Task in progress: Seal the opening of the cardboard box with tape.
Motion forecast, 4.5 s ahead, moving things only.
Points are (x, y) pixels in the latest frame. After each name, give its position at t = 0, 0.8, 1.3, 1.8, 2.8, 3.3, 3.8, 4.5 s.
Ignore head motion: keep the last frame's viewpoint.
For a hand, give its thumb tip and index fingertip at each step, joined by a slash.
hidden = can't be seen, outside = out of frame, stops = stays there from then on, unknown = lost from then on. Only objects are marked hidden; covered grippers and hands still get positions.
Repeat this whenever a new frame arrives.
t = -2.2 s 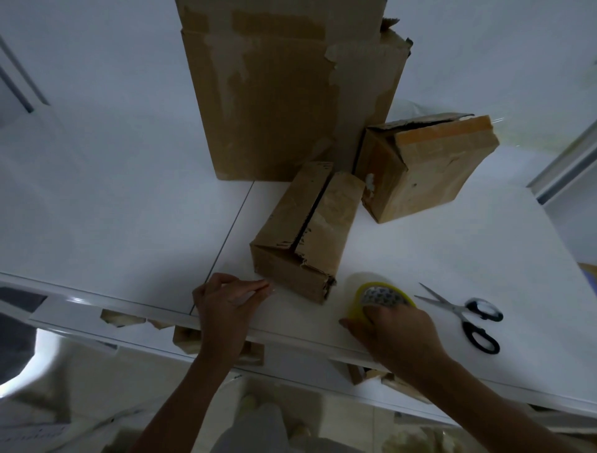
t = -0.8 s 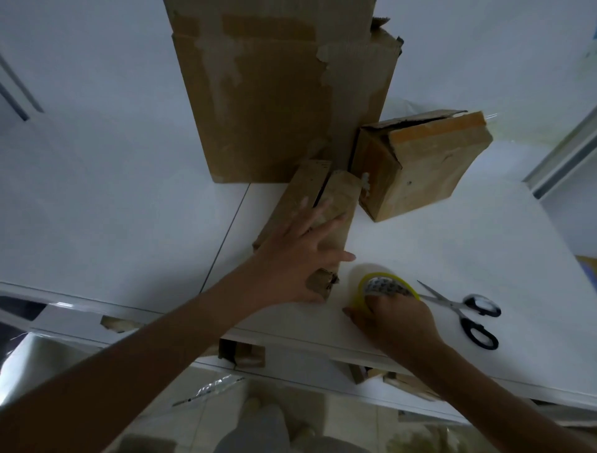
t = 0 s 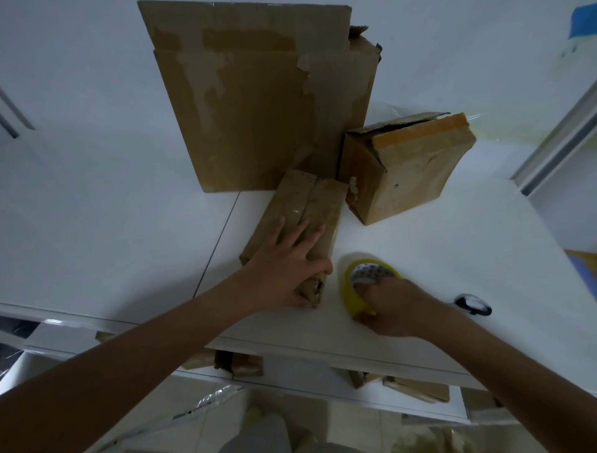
small oblong cardboard box: (296, 234) (299, 234) (307, 235) (308, 234) (313, 235) stops
yellow tape roll: (370, 286) (372, 253) (362, 273) (359, 275) (328, 294) (323, 295) (330, 300) (330, 303)
black-handled scissors: (466, 305) (466, 305) (466, 305) (466, 305) (466, 305) (466, 305) (453, 312) (426, 293)
left hand: (310, 304)/(323, 264) (320, 303)/(321, 272) (299, 305)/(304, 285) (303, 287)/(313, 254) (286, 267)/(296, 258) (295, 291)/(310, 293) (301, 281)/(327, 281) (306, 281)/(330, 280)
right hand: (353, 311)/(350, 283) (338, 269)/(355, 261) (328, 285)/(348, 275) (326, 280)/(344, 290) (318, 325)/(324, 304) (315, 315)/(320, 301) (459, 310)/(475, 302) (453, 305)/(450, 289)

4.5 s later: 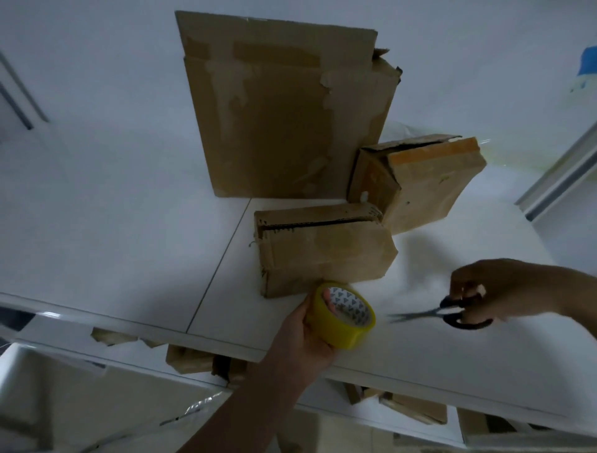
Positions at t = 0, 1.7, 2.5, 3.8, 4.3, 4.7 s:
small oblong cardboard box: (324, 248) (324, 248) (324, 248) (313, 252) (312, 280) (315, 279)
yellow tape roll: (340, 316) (349, 348) (339, 330) (211, 251) stops
black-handled scissors: (442, 312) (332, 277) (418, 296) (427, 323) (418, 310) (412, 302)
left hand: (318, 292)/(341, 293) (314, 292)/(337, 311) (333, 279)/(338, 293) (246, 248)/(208, 229) (246, 249)/(209, 230) (250, 249)/(208, 236)
right hand: (466, 325)/(461, 309) (341, 273)/(359, 271) (422, 306)/(433, 295) (352, 256)/(362, 223) (368, 282)/(369, 256) (404, 322)/(400, 283)

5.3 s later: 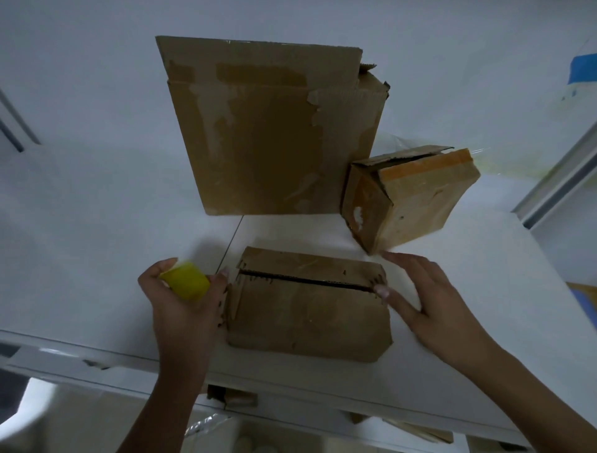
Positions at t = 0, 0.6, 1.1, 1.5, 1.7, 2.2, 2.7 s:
yellow tape roll: (185, 282) (199, 273) (239, 314) (275, 302) (297, 285) (323, 261) (333, 250)
black-handled scissors: (420, 322) (433, 321) stops
left hand: (227, 272)/(176, 257) (200, 256)/(199, 246) (223, 256)/(219, 252) (249, 248)/(251, 254) (257, 237)/(265, 243) (265, 250)/(277, 249) (285, 261)/(286, 257)
right hand: (379, 281)/(380, 249) (349, 344)/(345, 278) (337, 347)/(316, 311) (295, 375)/(295, 286) (291, 331)/(296, 275) (321, 275)/(338, 227) (321, 252)/(325, 241)

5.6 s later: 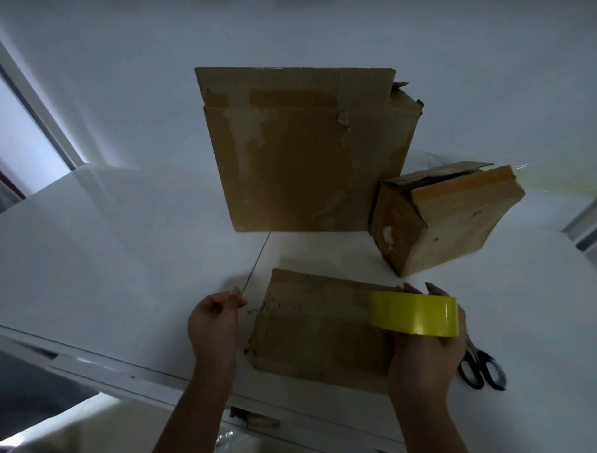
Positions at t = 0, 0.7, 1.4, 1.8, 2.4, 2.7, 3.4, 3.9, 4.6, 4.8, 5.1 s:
small oblong cardboard box: (328, 329) (328, 329) (328, 329) (338, 331) (346, 332) (346, 332) (346, 332) (344, 332) (336, 327) stops
yellow tape roll: (413, 314) (412, 302) (412, 303) (411, 303) (456, 319) (457, 320) (495, 341) (485, 354) (470, 353) (468, 356) (472, 357)
left hand: (238, 291)/(243, 296) (238, 296)/(244, 302) (246, 306)/(249, 303) (341, 384)/(333, 260) (351, 379)/(322, 257) (351, 379)/(323, 259) (351, 381)/(325, 259) (349, 380)/(326, 262) (390, 383)/(388, 271) (404, 389)/(403, 287) (402, 384)/(405, 287)
right hand: (434, 260)/(463, 244) (420, 307)/(424, 288) (423, 306)/(423, 290) (422, 307)/(419, 290) (484, 328)/(474, 281) (495, 330)/(481, 280) (524, 355)/(490, 296) (506, 363)/(477, 312) (492, 364)/(468, 316) (486, 370)/(465, 323) (486, 373)/(472, 328)

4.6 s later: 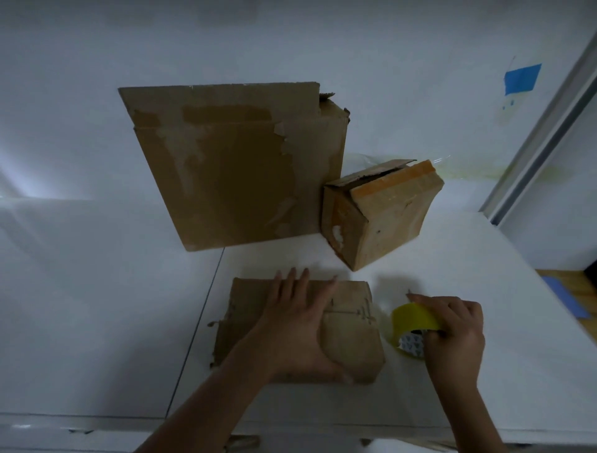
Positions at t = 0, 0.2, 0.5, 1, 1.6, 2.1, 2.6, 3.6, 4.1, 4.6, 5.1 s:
small oblong cardboard box: (297, 329) (301, 331) (305, 331) (304, 331) (301, 320) (326, 285) (301, 290) (286, 289) (282, 288) (311, 306) (303, 313)
yellow tape roll: (418, 329) (417, 332) (421, 332) (423, 333) (419, 321) (410, 242) (333, 212) (417, 216) (392, 251) (372, 260) (335, 268)
left hand: (353, 372)/(339, 268) (367, 374)/(355, 280) (364, 370)/(356, 280) (366, 370)/(358, 278) (368, 356)/(352, 259) (351, 305)/(299, 224) (317, 314)/(269, 208) (306, 307)/(273, 222) (305, 305)/(270, 221) (289, 303)/(253, 255) (273, 294)/(251, 241)
right hand: (436, 335)/(412, 296) (432, 341)/(411, 303) (432, 344)/(417, 306) (439, 348)/(421, 303) (434, 312)/(447, 299) (401, 252)/(396, 248) (350, 225)/(355, 202) (448, 210)/(431, 201) (414, 246)/(405, 242) (393, 255)/(386, 251) (355, 262)/(352, 259)

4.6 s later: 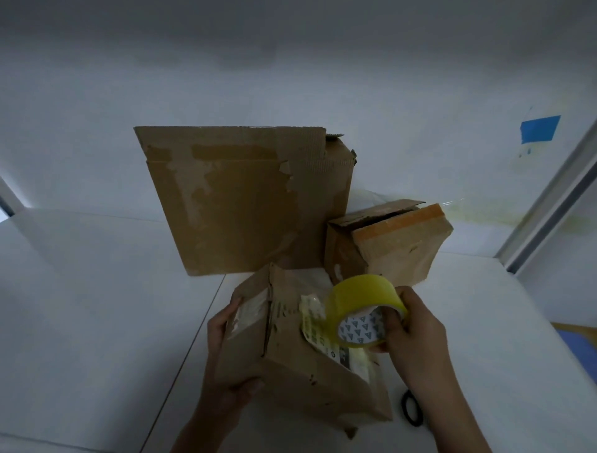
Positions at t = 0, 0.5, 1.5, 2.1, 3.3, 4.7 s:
small oblong cardboard box: (298, 353) (286, 362) (297, 376) (306, 372) (306, 369) (293, 364)
yellow tape roll: (366, 311) (327, 315) (301, 329) (375, 335) (432, 375) (412, 380)
left hand: (268, 355)/(243, 294) (253, 345)/(241, 281) (293, 365)/(264, 313) (292, 363)/(262, 310) (290, 361)/(262, 309) (382, 429)/(372, 319)
right hand: (388, 307)/(380, 303) (347, 310)/(344, 308) (315, 338)/(322, 331) (396, 326)/(383, 303) (460, 374)/(431, 328) (435, 397)/(418, 355)

